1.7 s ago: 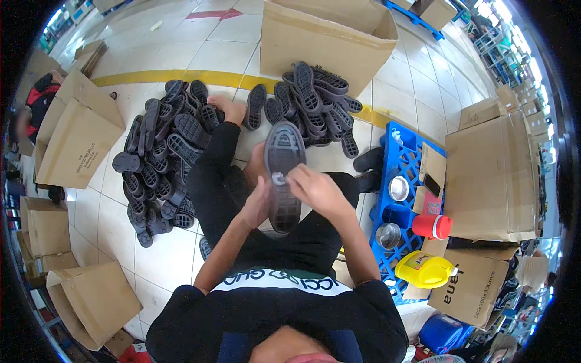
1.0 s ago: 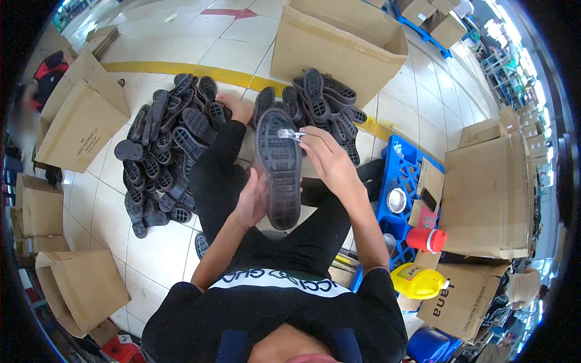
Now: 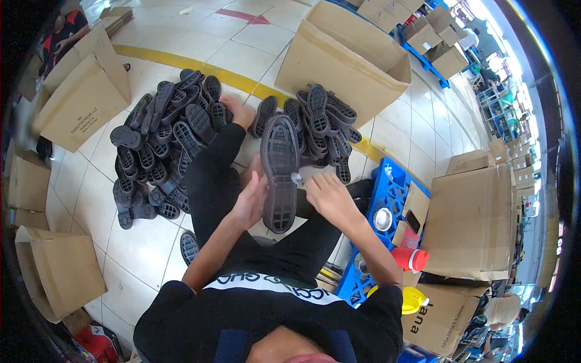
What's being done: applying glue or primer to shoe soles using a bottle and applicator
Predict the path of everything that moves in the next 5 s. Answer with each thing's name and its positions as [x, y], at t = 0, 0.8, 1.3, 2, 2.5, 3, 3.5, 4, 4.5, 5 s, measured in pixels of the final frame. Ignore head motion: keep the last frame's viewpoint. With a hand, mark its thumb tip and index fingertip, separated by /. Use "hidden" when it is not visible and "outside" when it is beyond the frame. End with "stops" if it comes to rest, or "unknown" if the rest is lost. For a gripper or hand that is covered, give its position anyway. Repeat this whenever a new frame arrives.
metal applicator with white swab: [300, 181] [280, 195] [276, 179] [290, 196] [318, 219] [326, 223] [339, 223] [335, 224] [330, 221] [332, 226]
dark rubber shoe sole: [280, 173] [275, 174] [269, 171] [265, 169] [276, 173] [308, 107] [273, 104] stops
dark rubber shoe sole: [189, 249] [189, 249] [189, 249] [189, 249] [189, 249] [189, 249] [189, 249] [194, 249] [176, 227] [198, 159]
left hand: [255, 170]/[281, 170] [248, 167]/[277, 168] [243, 164]/[276, 165] [254, 161]/[285, 164] [279, 154]/[294, 162] [312, 122]/[311, 126] [170, 201]/[169, 197] [194, 243]/[179, 243] [176, 229]/[172, 231] [151, 147]/[157, 149]
right hand: [312, 193]/[311, 185] [288, 196]/[286, 189] [291, 201]/[286, 189] [301, 220]/[297, 210] [325, 224]/[322, 222] [333, 230]/[330, 229] [344, 229]/[341, 227] [342, 230]/[339, 230] [338, 228]/[335, 228] [339, 233]/[335, 232]

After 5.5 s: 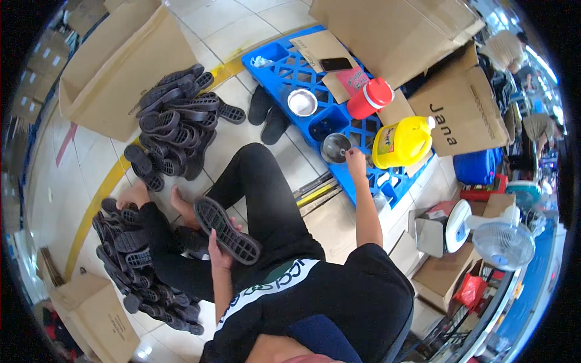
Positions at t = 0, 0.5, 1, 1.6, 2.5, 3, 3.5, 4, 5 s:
metal applicator with white swab: [344, 152] [353, 150] [357, 136] [215, 181] [193, 246] [161, 223] [141, 208] [197, 236] [210, 242]
dark rubber shoe sole: [227, 231] [219, 228] [208, 230] [194, 236] [181, 243] [162, 256] [165, 258] [150, 259] [145, 266]
left hand: [210, 230]/[223, 219] [205, 229]/[220, 216] [200, 230]/[217, 213] [189, 229]/[207, 209] [181, 236]/[195, 217] [165, 244]/[178, 219] [167, 244]/[179, 219] [157, 246]/[166, 222] [153, 251]/[158, 226]
right hand: [346, 150]/[348, 152] [356, 148]/[359, 150] [361, 138]/[363, 137] [221, 170]/[222, 176] [197, 241]/[194, 236] [176, 222]/[169, 218] [160, 204]/[149, 204] [210, 230]/[202, 232] [223, 234]/[215, 239]

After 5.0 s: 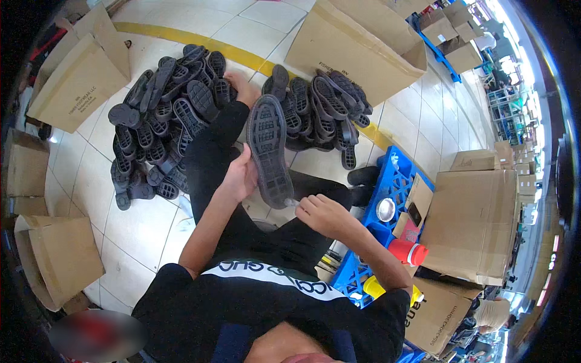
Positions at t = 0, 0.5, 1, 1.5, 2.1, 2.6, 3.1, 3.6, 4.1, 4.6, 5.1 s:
metal applicator with white swab: [293, 203] [284, 171] [280, 212] [287, 208] [316, 203] [333, 211] [354, 234] [305, 291] [315, 299] [316, 275] [338, 221]
dark rubber shoe sole: [270, 152] [274, 160] [265, 154] [269, 153] [270, 169] [321, 119] hidden hidden hidden hidden hidden
left hand: [247, 143]/[275, 143] [250, 148]/[276, 150] [244, 143]/[275, 144] [248, 142]/[277, 143] [258, 150]/[277, 154] [307, 116]/[306, 118] [306, 215]/[314, 200] [312, 305]/[317, 298] [303, 316]/[317, 288] [271, 241]/[274, 214] [229, 169]/[204, 158]
right hand: [308, 212]/[302, 207] [295, 183]/[296, 173] [297, 222]/[291, 214] [301, 222]/[295, 214] [320, 214]/[320, 212] [338, 219]/[336, 218] [360, 246]/[361, 246] [305, 294]/[317, 281] [307, 310]/[296, 296] [314, 288]/[306, 285] [335, 233]/[317, 238]

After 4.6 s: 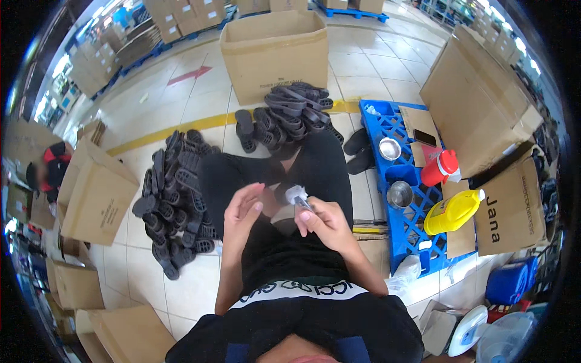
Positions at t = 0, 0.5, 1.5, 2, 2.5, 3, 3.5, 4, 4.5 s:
metal applicator with white swab: [300, 199] [294, 149] [334, 181] [341, 176] [346, 188] [404, 207] [406, 204] [402, 206] [404, 210]
dark rubber shoe sole: hidden hidden [243, 250] [239, 250] [219, 238] [211, 209] [208, 208] [209, 212] [212, 203]
left hand: [262, 203]/[255, 182] [234, 193]/[216, 198] [237, 252]/[241, 258] [245, 241]/[253, 245] [216, 235]/[217, 232] [207, 206]/[208, 208] [206, 202]/[202, 208] [207, 207]/[208, 212] [211, 202]/[215, 207]
right hand: [304, 211]/[303, 218] [295, 157]/[290, 174] [339, 180]/[334, 182] [344, 177]/[340, 177] [357, 181]/[350, 186] [407, 206]/[408, 212] [407, 202]/[410, 207] [405, 200]/[408, 203] [400, 201]/[402, 204]

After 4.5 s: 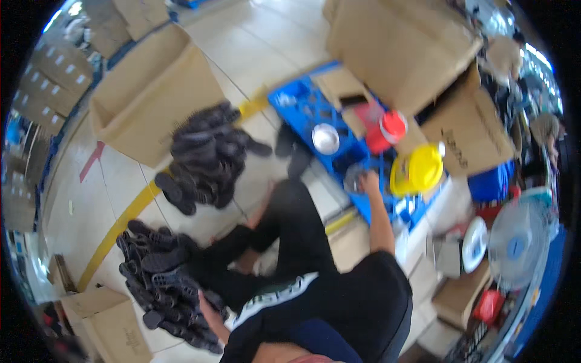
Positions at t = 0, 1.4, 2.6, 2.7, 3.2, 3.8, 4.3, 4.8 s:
metal applicator with white swab: [360, 181] [375, 189] [383, 172] [365, 177] [190, 223] [172, 220] [214, 267] [156, 233]
dark rubber shoe sole: [202, 294] [200, 294] [190, 293] [191, 286] [203, 243] [210, 242] [186, 244] [195, 246]
left hand: [201, 296]/[205, 293] [200, 295]/[204, 293] [193, 293]/[195, 284] [192, 287]/[196, 276] [191, 258]/[213, 235] [199, 255]/[218, 233] [179, 259]/[195, 234] [183, 258]/[203, 235]
right hand: [353, 176]/[355, 177] [376, 187]/[379, 188] [382, 175]/[383, 176] [369, 170]/[370, 171] [198, 211]/[202, 217] [178, 210]/[180, 214] [222, 265]/[218, 260] [175, 229]/[167, 227]

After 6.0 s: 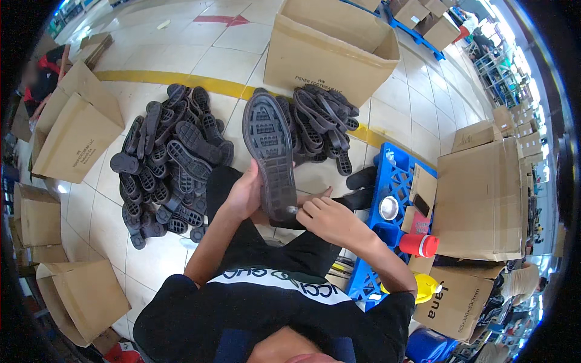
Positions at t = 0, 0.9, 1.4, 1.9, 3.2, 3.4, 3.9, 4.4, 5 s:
metal applicator with white swab: [294, 211] [275, 166] [282, 184] [280, 207] [331, 221] [324, 211] hidden hidden hidden
dark rubber shoe sole: [271, 156] [270, 164] [266, 162] [261, 162] [242, 185] [232, 189] [247, 193] stops
left hand: [253, 157]/[284, 157] [250, 164]/[274, 163] [246, 159]/[277, 157] [243, 159]/[273, 159] [261, 171]/[275, 175] [243, 176]/[259, 177] [236, 185]/[257, 190] stops
right hand: [310, 219]/[307, 213] [288, 182]/[286, 172] [298, 205]/[294, 194] [290, 219]/[291, 214] [337, 224]/[333, 226] [333, 219]/[330, 219] [353, 225]/[348, 223] stops

